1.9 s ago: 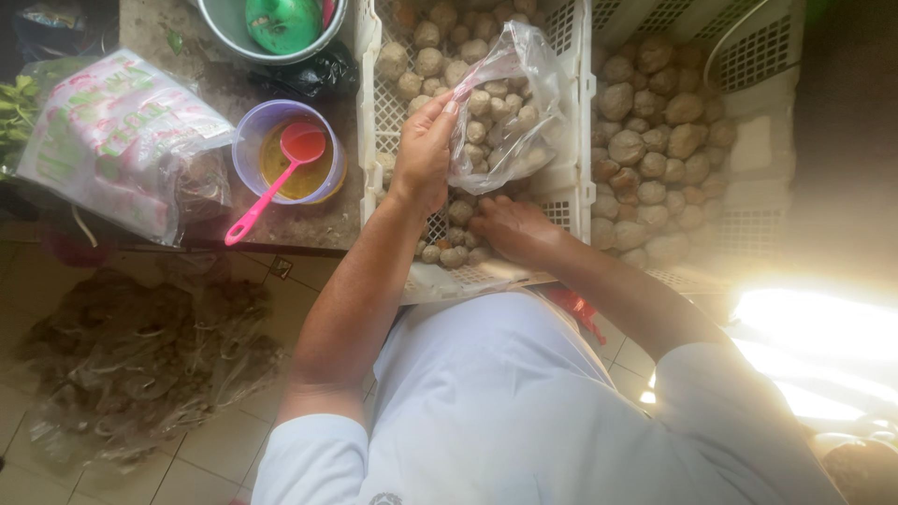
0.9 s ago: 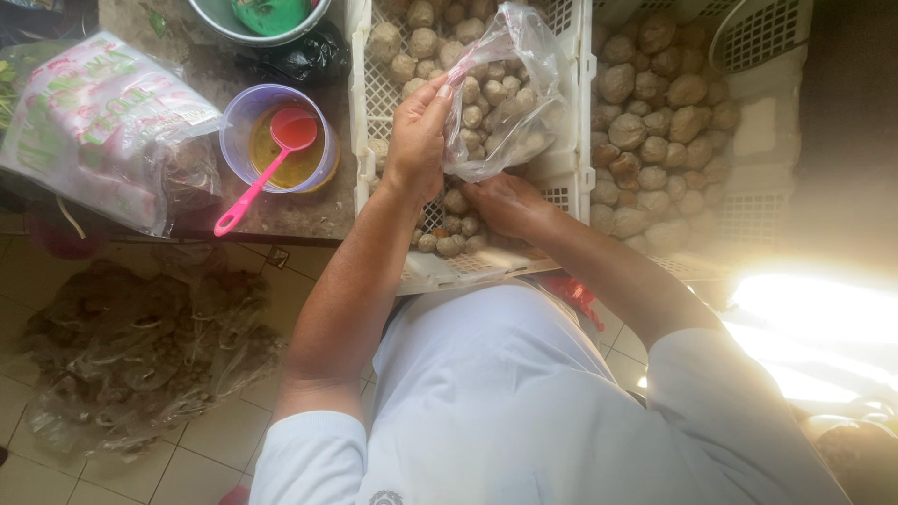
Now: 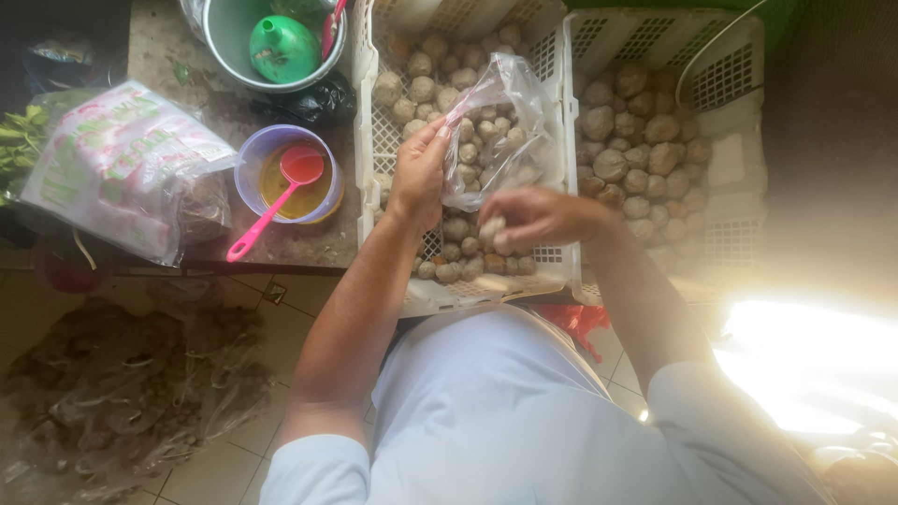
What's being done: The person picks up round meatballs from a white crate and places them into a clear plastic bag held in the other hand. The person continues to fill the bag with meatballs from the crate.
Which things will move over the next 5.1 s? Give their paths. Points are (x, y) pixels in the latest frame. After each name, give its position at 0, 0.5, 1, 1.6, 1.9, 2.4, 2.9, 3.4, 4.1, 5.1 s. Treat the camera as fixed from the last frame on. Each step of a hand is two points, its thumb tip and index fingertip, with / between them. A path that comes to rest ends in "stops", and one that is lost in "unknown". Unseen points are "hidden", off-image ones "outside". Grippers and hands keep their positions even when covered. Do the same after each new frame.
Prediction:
right hand: (492, 241)/(477, 228) (493, 241)/(477, 230) (488, 223)/(482, 222) (484, 247)/(467, 240) (473, 249)/(466, 234) (493, 204)/(485, 186) (498, 230)/(487, 222) (479, 242)/(467, 236) (485, 232)/(481, 224) (463, 262)/(456, 250)

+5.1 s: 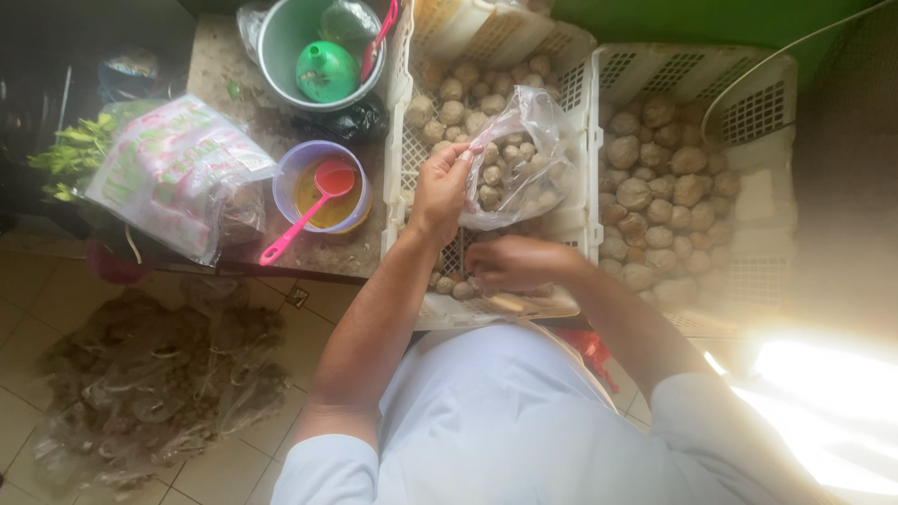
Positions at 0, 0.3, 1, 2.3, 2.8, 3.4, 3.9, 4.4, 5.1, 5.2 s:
small beige meatball: hidden hidden hidden hidden hidden hidden hidden hidden (520, 247) (514, 186)
right hand: (480, 283)/(475, 270) (531, 171)/(535, 142) (490, 275)/(486, 273) (479, 274)/(469, 264) (491, 189)/(497, 165) (514, 268)/(515, 268) (516, 284)/(501, 273) (504, 218)/(501, 208) (515, 258)/(510, 243) (516, 214)/(511, 193)

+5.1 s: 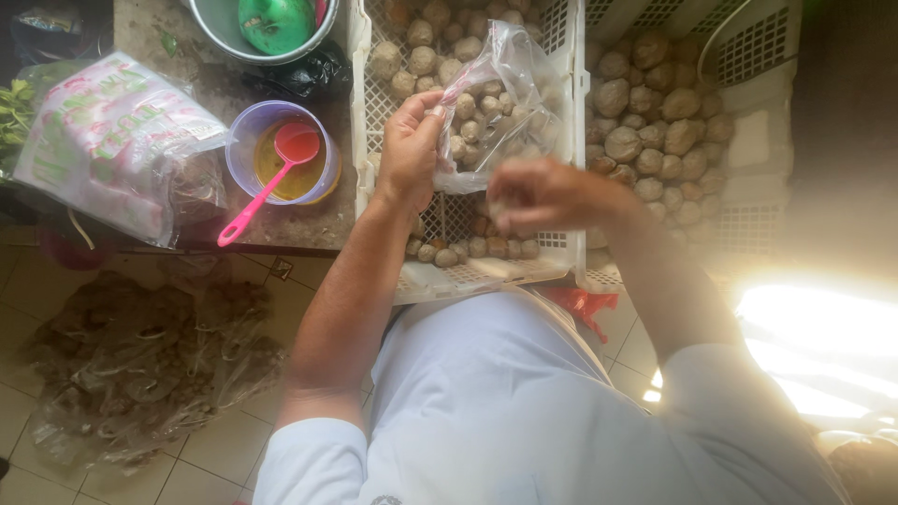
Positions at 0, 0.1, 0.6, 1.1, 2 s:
small beige meatball: (500, 209) (489, 141) hidden hidden hidden
left hand: (441, 109)/(453, 94) (443, 110)/(454, 93) (465, 58)/(475, 60) (443, 109)/(454, 96) (445, 107)/(452, 94)
right hand: (495, 220)/(489, 205) (494, 173)/(486, 149) (479, 242)/(467, 232) (494, 260)/(475, 246) (449, 273)/(444, 269)

